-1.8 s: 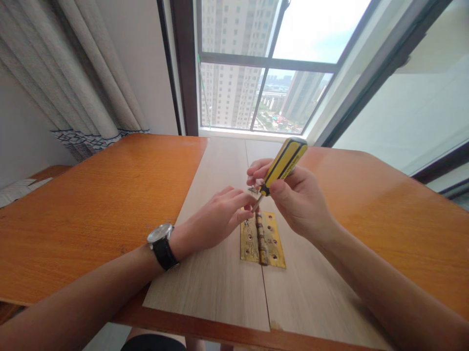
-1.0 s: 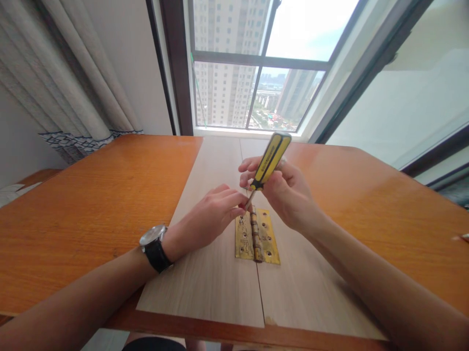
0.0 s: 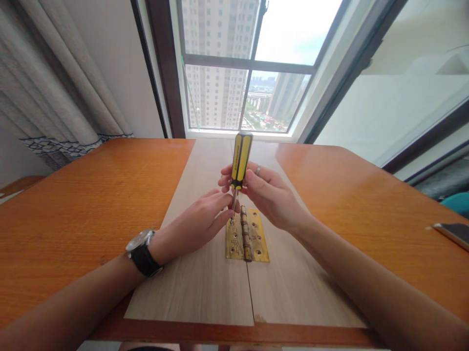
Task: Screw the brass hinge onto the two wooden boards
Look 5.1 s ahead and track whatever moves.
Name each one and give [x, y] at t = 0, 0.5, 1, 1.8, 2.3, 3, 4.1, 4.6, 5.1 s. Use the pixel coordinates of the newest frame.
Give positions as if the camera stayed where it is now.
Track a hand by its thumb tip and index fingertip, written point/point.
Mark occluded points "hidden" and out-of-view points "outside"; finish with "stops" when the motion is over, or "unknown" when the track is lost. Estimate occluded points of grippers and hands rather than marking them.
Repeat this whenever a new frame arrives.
yellow and black screwdriver: [238, 175] [238, 179] [239, 175] [277, 154] [265, 161] [263, 163] [261, 164] [272, 155] [244, 177]
small metal screw: hidden hidden hidden hidden [235, 194] [238, 233] stops
left hand: [232, 209]/[236, 216] [233, 212]/[235, 212] [234, 210]/[234, 215] [225, 198]/[234, 195] [232, 195]/[231, 198] [240, 232]/[239, 233] [239, 235]/[239, 240] [235, 234]/[239, 210] [236, 234]/[238, 188]
right hand: [243, 171]/[223, 175] [234, 181]/[232, 186] [235, 177]/[235, 176] [274, 145]/[269, 145] [261, 155]/[259, 154] [258, 155]/[256, 155] [255, 156]/[252, 156] [272, 149]/[261, 148] [242, 176]/[237, 169]

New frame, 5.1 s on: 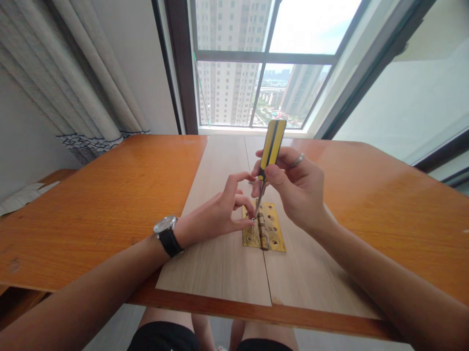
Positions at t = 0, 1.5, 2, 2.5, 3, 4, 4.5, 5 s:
left hand: [254, 224]/[256, 180] [252, 241]/[256, 170] [250, 248]/[260, 182] [251, 250]/[259, 190] [252, 252]/[257, 196] [252, 250]/[259, 193] [253, 252]/[262, 185] [252, 253]/[263, 186]
right hand: [265, 165]/[259, 160] [257, 176]/[263, 169] [258, 176]/[263, 169] [258, 176]/[263, 168] [257, 175]/[264, 168] [251, 177]/[274, 122] [283, 151]/[287, 127] [271, 157]/[279, 122]

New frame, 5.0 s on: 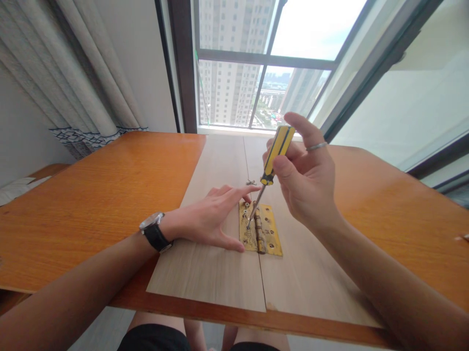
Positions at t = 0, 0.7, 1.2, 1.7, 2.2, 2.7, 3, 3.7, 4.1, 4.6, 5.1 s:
yellow and black screwdriver: [270, 171] [275, 170] [275, 170] [278, 170] [278, 170] [279, 171] [280, 171] [265, 169] [274, 172] [267, 173] [280, 180]
left hand: [247, 256]/[261, 188] [246, 255]/[259, 191] [247, 256]/[261, 189] [247, 256]/[261, 191] [247, 256]/[261, 193] [248, 256]/[261, 195] [248, 257]/[262, 199] [248, 256]/[261, 201] [247, 256]/[261, 200] [248, 254]/[262, 202] [247, 253]/[263, 204]
right hand: [270, 158]/[279, 123] [284, 159]/[281, 116] [285, 150]/[285, 128] [281, 152]/[288, 131] [283, 149]/[290, 131] [280, 151]/[293, 133] [284, 150]/[295, 130] [270, 158]/[274, 124] [261, 168]/[292, 135] [276, 162]/[282, 116] [252, 180]/[313, 151]

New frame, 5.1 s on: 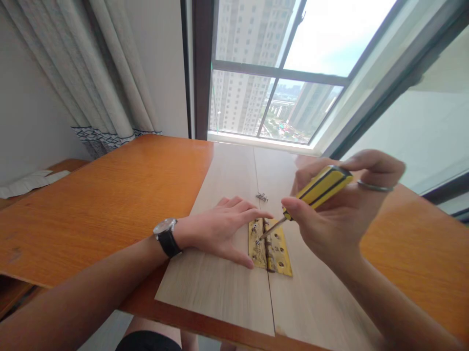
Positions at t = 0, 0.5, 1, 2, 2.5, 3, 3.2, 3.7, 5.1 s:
yellow and black screwdriver: [302, 204] [301, 203] [303, 208] [290, 202] [296, 200] [289, 197] [290, 196] [287, 196] [291, 204]
left hand: [256, 269]/[274, 220] [256, 269]/[275, 218] [256, 271]/[274, 217] [255, 271]/[274, 217] [260, 249]/[268, 232] [259, 241]/[257, 242] [259, 242]/[258, 242] [259, 243]/[259, 242] [261, 237]/[261, 239]
right hand: [272, 201]/[337, 180] [326, 202]/[326, 159] [291, 191]/[314, 179] [283, 194]/[302, 159] [299, 194]/[312, 153] [291, 187]/[299, 153] [295, 189]/[301, 144] [280, 193]/[297, 152] [311, 196]/[300, 157]

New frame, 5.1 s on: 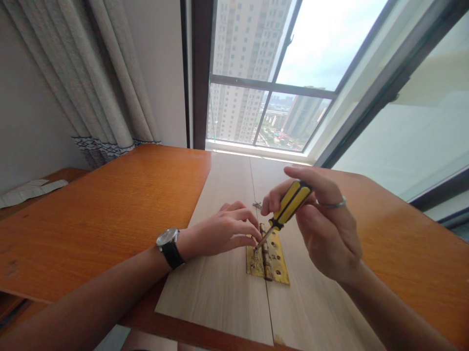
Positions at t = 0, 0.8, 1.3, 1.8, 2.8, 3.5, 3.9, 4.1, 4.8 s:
yellow and black screwdriver: [282, 214] [277, 214] [280, 217] [267, 213] [274, 215] [266, 211] [271, 214] [274, 217] [276, 218]
left hand: [258, 245]/[258, 247] [268, 247]/[264, 247] [270, 253]/[268, 250] [267, 248]/[268, 245] [267, 244]/[270, 251] [265, 241]/[266, 246] [265, 243]/[266, 249] [268, 250]/[269, 249] [267, 252]/[268, 246]
right hand: [300, 206]/[288, 173] [287, 213]/[285, 175] [266, 226]/[284, 187] [275, 206]/[256, 204] [289, 209]/[253, 215] [281, 205]/[258, 198] [282, 210]/[255, 216] [276, 223]/[258, 211] [277, 228]/[262, 213]

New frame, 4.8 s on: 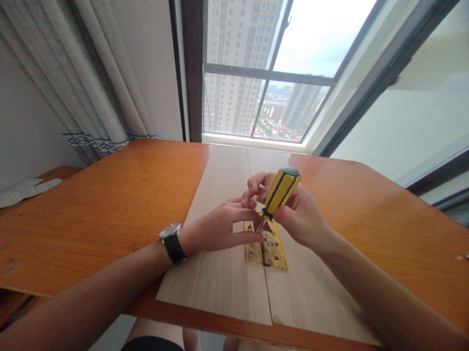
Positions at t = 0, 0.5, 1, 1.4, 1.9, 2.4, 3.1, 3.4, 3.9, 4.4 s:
yellow and black screwdriver: [273, 204] [270, 207] [271, 203] [271, 204] [271, 204] [274, 205] [270, 206] [265, 207] [274, 204] [305, 177]
left hand: [265, 238]/[266, 233] [263, 235]/[263, 239] [262, 231]/[264, 242] [262, 238]/[267, 241] [264, 234]/[266, 244] [262, 234]/[266, 241] [262, 237]/[264, 238] [261, 238]/[261, 238] [236, 199]/[243, 199] [238, 204]/[251, 199]
right hand: [274, 214]/[259, 200] [284, 197]/[255, 213] [294, 190]/[246, 199] [277, 208]/[260, 208] [287, 196]/[250, 204] [283, 212]/[257, 202] [278, 216]/[257, 205] [272, 210]/[254, 214] [276, 210]/[258, 199] [319, 160]/[297, 151]

